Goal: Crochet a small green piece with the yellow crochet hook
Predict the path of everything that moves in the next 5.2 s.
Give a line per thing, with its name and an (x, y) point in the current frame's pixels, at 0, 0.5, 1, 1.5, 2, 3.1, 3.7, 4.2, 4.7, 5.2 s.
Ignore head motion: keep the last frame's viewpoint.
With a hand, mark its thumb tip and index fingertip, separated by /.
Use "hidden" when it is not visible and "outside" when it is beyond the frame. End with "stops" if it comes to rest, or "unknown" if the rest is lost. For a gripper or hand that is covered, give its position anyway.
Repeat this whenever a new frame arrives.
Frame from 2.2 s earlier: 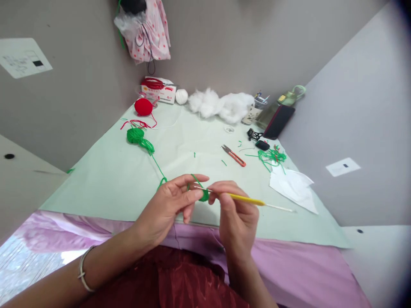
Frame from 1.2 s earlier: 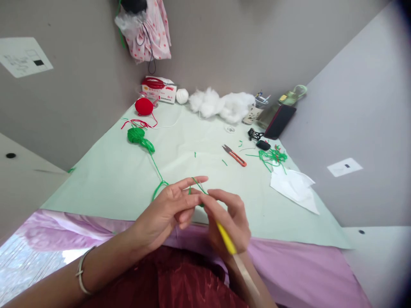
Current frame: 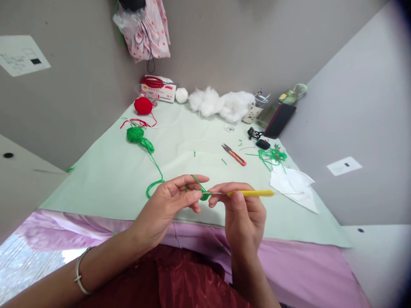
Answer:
yellow crochet hook: (252, 193) (221, 236) (221, 228) (247, 195) (256, 221) (251, 210) (219, 233) (244, 194) (249, 227) (245, 205)
left hand: (206, 190)/(209, 181) (206, 190)/(207, 177) (209, 190)/(209, 178) (206, 191)/(208, 180) (201, 192)/(204, 179) (202, 187)/(202, 172) (206, 188)/(209, 177) (205, 189)/(208, 179) (206, 195)/(205, 180) (207, 191)/(207, 176)
right hand: (236, 191)/(221, 191) (211, 204)/(202, 196) (212, 199)/(202, 192) (227, 190)/(217, 190) (224, 208)/(216, 201) (226, 197)/(215, 196) (212, 200)/(204, 193) (226, 190)/(215, 190) (216, 209)/(206, 200) (218, 195)/(209, 191)

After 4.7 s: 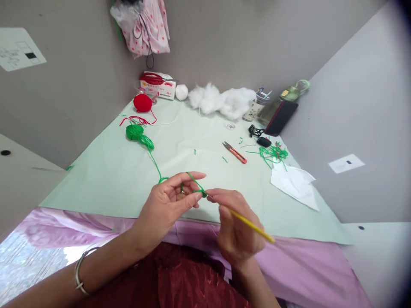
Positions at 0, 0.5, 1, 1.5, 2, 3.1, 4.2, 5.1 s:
yellow crochet hook: (250, 225) (246, 203) (240, 198) (256, 210) (259, 223) (249, 214) (254, 196) (260, 201)
right hand: (217, 207)/(207, 197) (219, 193)/(209, 189) (222, 190)/(213, 189) (228, 200)/(217, 194) (226, 207)/(216, 202) (222, 198)/(213, 192) (235, 190)/(223, 189) (238, 195)/(227, 196)

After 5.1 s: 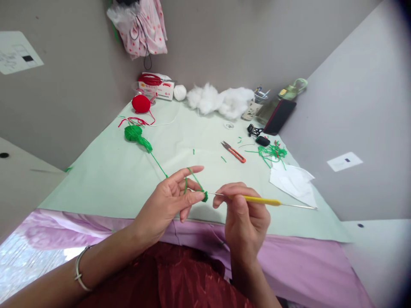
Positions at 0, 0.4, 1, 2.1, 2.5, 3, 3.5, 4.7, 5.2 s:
yellow crochet hook: (258, 200) (247, 202) (246, 191) (236, 224) (244, 198) (242, 187) (243, 193) (255, 203) (241, 212)
small green crochet piece: (204, 197) (206, 196) (204, 196) (202, 194) (202, 192) (198, 198) (205, 195) (199, 189) (199, 191)
left hand: (209, 191)/(205, 170) (210, 196)/(199, 164) (208, 197)/(194, 159) (209, 193)/(198, 164) (207, 187)/(203, 168) (201, 193)/(206, 174) (207, 193)/(203, 171) (203, 187)/(204, 171) (203, 184)/(205, 174)
right hand: (236, 194)/(225, 195) (221, 195)/(213, 193) (233, 187)/(222, 190) (208, 201)/(200, 192) (222, 191)/(214, 190) (232, 184)/(221, 189) (226, 188)/(216, 190) (227, 195)/(216, 191) (215, 195)/(207, 190)

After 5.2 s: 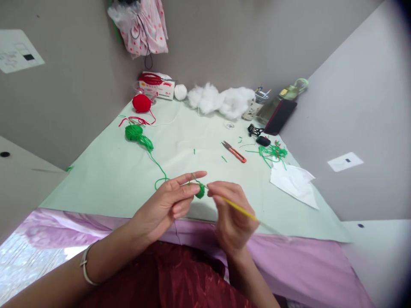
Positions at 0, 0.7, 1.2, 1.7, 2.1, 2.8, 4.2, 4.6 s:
yellow crochet hook: (243, 211) (245, 186) (242, 198) (243, 196) (245, 189) (219, 234) (257, 196) (260, 223)
small green crochet piece: (200, 191) (200, 196) (204, 197) (205, 195) (203, 197) (196, 199) (205, 198) (202, 194)
left hand: (204, 183)/(206, 173) (206, 192)/(209, 180) (209, 194)/(208, 175) (205, 191)/(207, 181) (205, 191)/(207, 180) (198, 199)/(204, 178) (204, 190)/(206, 174) (203, 190)/(203, 173)
right hand: (216, 194)/(209, 189) (231, 185)/(220, 189) (217, 194)/(211, 192) (220, 190)/(213, 191) (230, 186)/(220, 193) (206, 203)/(196, 196) (236, 192)/(223, 197) (222, 203)/(211, 203)

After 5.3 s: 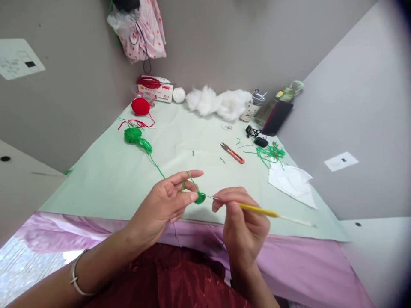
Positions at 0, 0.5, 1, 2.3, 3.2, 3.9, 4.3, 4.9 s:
yellow crochet hook: (256, 210) (233, 220) (239, 198) (225, 246) (241, 198) (237, 212) (251, 199) (240, 193)
small green crochet piece: (200, 198) (200, 195) (202, 195) (198, 189) (202, 196) (202, 197) (196, 187) (202, 194)
left hand: (202, 188)/(202, 172) (206, 190)/(204, 174) (206, 191)/(209, 179) (204, 189)/(202, 172) (206, 193)/(207, 181) (209, 193)/(207, 177) (203, 185)/(203, 172) (208, 190)/(206, 173)
right hand: (230, 200)/(219, 201) (207, 199)/(199, 193) (215, 190)/(208, 190) (209, 209)/(198, 204) (220, 191)/(210, 192) (212, 195)/(203, 194) (220, 191)/(210, 189) (217, 187)/(208, 187)

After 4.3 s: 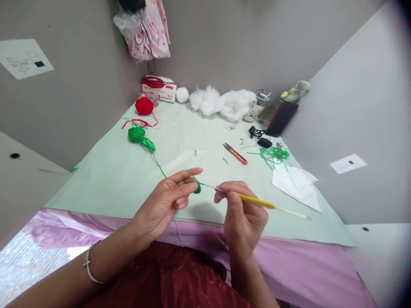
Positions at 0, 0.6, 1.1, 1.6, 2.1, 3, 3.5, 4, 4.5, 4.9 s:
yellow crochet hook: (254, 200) (243, 194) (241, 205) (242, 196) (252, 192) (226, 248) (249, 200) (252, 195) (248, 192) (256, 211)
small green crochet piece: (198, 187) (204, 194) (206, 193) (207, 196) (205, 196) (203, 195) (206, 197) (202, 192) stops
left hand: (205, 185)/(205, 172) (210, 191)/(209, 173) (212, 188)/(207, 170) (212, 192)/(211, 173) (207, 192)/(209, 179) (210, 196)/(208, 177) (210, 193)/(210, 175) (209, 189)/(210, 175) (207, 189)/(211, 176) (206, 190)/(209, 178)
right hand: (222, 192)/(212, 189) (219, 187)/(211, 187) (212, 194)/(206, 189) (219, 188)/(213, 187) (231, 190)/(222, 195) (209, 209)/(199, 203) (224, 194)/(214, 195) (227, 190)/(218, 192) (228, 188)/(219, 191) (224, 200)/(213, 201)

